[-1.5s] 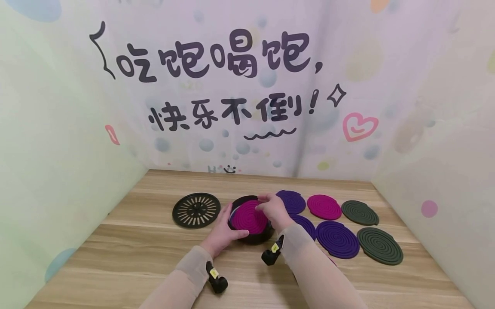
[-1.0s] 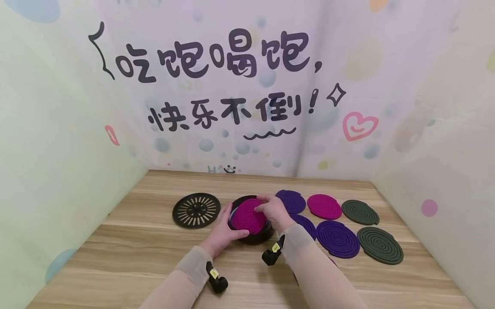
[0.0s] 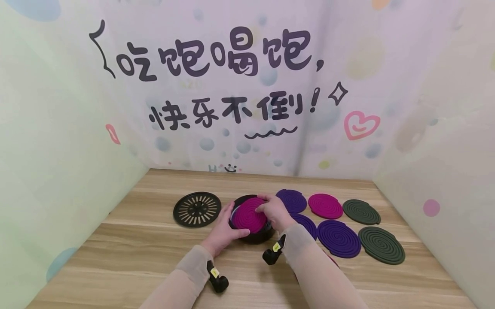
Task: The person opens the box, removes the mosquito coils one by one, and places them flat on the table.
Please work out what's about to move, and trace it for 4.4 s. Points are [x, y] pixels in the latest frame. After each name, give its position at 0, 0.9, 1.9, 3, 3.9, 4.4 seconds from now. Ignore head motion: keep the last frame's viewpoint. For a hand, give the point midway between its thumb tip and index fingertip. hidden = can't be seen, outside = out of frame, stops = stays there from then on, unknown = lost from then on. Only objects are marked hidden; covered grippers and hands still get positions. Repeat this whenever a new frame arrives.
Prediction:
magenta mosquito coil: [251, 215] [255, 214] [280, 208] [341, 246] [375, 282] hidden
right hand: [255, 203] [261, 201] [289, 198] [348, 233] [376, 262] unknown

